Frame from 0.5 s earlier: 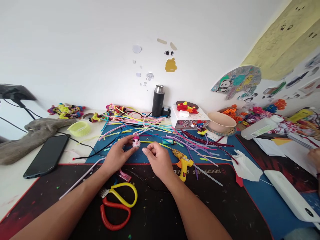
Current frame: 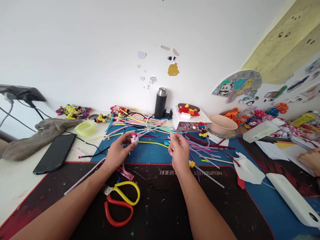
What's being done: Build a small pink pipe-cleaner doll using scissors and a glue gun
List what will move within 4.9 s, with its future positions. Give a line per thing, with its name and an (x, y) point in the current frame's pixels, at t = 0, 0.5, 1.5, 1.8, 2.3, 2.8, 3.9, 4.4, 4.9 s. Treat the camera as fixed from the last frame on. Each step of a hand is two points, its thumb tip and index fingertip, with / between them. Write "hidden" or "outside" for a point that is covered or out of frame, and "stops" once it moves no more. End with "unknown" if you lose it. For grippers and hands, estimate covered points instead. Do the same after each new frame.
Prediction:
small pink and white pipe-cleaner doll head: (134, 138) (136, 139) (137, 140) (137, 141) (137, 141) (139, 143) (125, 133) (139, 143) (140, 144)
left hand: (137, 141)/(134, 133) (138, 142)/(136, 134) (139, 144)/(137, 135) (139, 145)/(136, 135) (139, 145)/(137, 136) (140, 147)/(140, 136) (131, 137)/(126, 129) (141, 148)/(139, 137) (141, 150)/(141, 139)
right hand: (171, 131)/(171, 139) (177, 130)/(177, 138) (166, 133)/(167, 142) (163, 135)/(165, 141) (158, 138)/(164, 151) (148, 148)/(148, 141) (173, 132)/(175, 144) (149, 146)/(149, 150) (147, 149)/(147, 150)

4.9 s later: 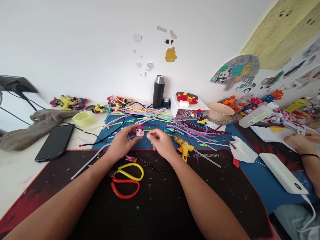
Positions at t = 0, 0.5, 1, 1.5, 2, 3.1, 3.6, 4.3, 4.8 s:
small pink and white pipe-cleaner doll head: (140, 131) (142, 132) (137, 128) (137, 128) (138, 130) (139, 131) (139, 131) (143, 136) (142, 138)
left hand: (142, 136)/(140, 126) (142, 137)/(142, 126) (137, 133)/(137, 123) (137, 133)/(137, 123) (138, 134)/(138, 124) (138, 135)/(140, 125) (139, 135)/(139, 125) (142, 139)/(142, 133) (144, 137)/(142, 127)
right hand: (147, 135)/(148, 136) (146, 136)/(148, 138) (145, 138)/(146, 139) (146, 139)/(146, 140) (146, 137)/(144, 136) (142, 142)/(138, 134) (143, 140)/(139, 133) (148, 132)/(150, 135) (148, 132)/(150, 136)

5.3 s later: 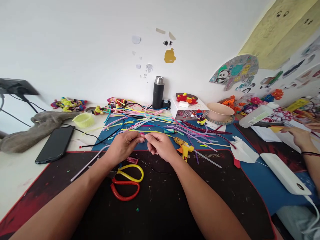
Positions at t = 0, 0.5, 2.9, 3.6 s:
left hand: (144, 137)/(139, 144) (140, 134)/(136, 141) (106, 109)/(99, 125) (129, 128)/(129, 127)
right hand: (144, 134)/(146, 144) (143, 136)/(138, 138) (138, 142)/(143, 135) (145, 141)/(147, 133)

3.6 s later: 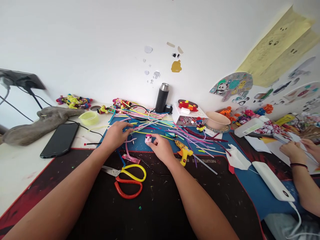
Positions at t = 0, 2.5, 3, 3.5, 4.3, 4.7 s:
black pipe cleaner: (98, 143) (109, 139) (116, 123) (136, 126) (149, 143) (149, 135)
left hand: (133, 129)/(133, 128) (114, 129)/(110, 130) (111, 126)/(109, 127) (129, 130)/(124, 134) (140, 154)/(132, 157) unknown
right hand: (148, 143)/(149, 136) (178, 133)/(175, 135) (152, 135)/(150, 139) (149, 121)/(143, 127) (154, 125)/(151, 128) (147, 129)/(144, 132)

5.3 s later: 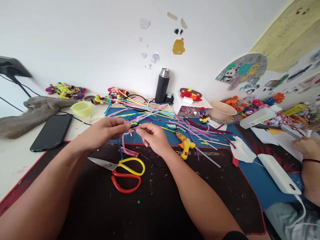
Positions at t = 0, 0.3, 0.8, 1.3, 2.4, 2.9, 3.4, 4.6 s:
small pink and white pipe-cleaner doll head: (146, 132) (146, 132) (146, 132) (146, 132) (145, 129) (146, 122) (144, 123) (143, 123)
left hand: (134, 128)/(127, 135) (134, 132)/(127, 138) (137, 135)/(127, 140) (136, 129)/(128, 134) (139, 128)/(132, 132) (142, 130)/(136, 132) stops
right hand: (135, 128)/(135, 129) (135, 129)/(134, 127) (138, 129)/(137, 131) (146, 121)/(145, 125) (144, 133)/(146, 125) (145, 128)/(148, 118) (145, 128)/(147, 119) (144, 129)/(145, 119)

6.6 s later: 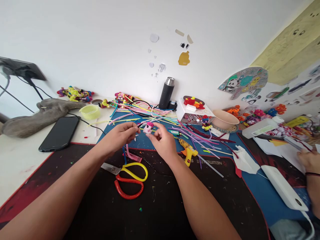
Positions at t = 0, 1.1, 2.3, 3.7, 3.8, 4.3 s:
small pink and white pipe-cleaner doll head: (149, 128) (148, 129) (148, 128) (147, 129) (148, 129) (145, 135)
right hand: (148, 134)/(151, 124) (149, 135)/(150, 125) (148, 135)/(149, 125) (147, 135)/(149, 125) (147, 134)/(150, 125) (143, 139)/(146, 132)

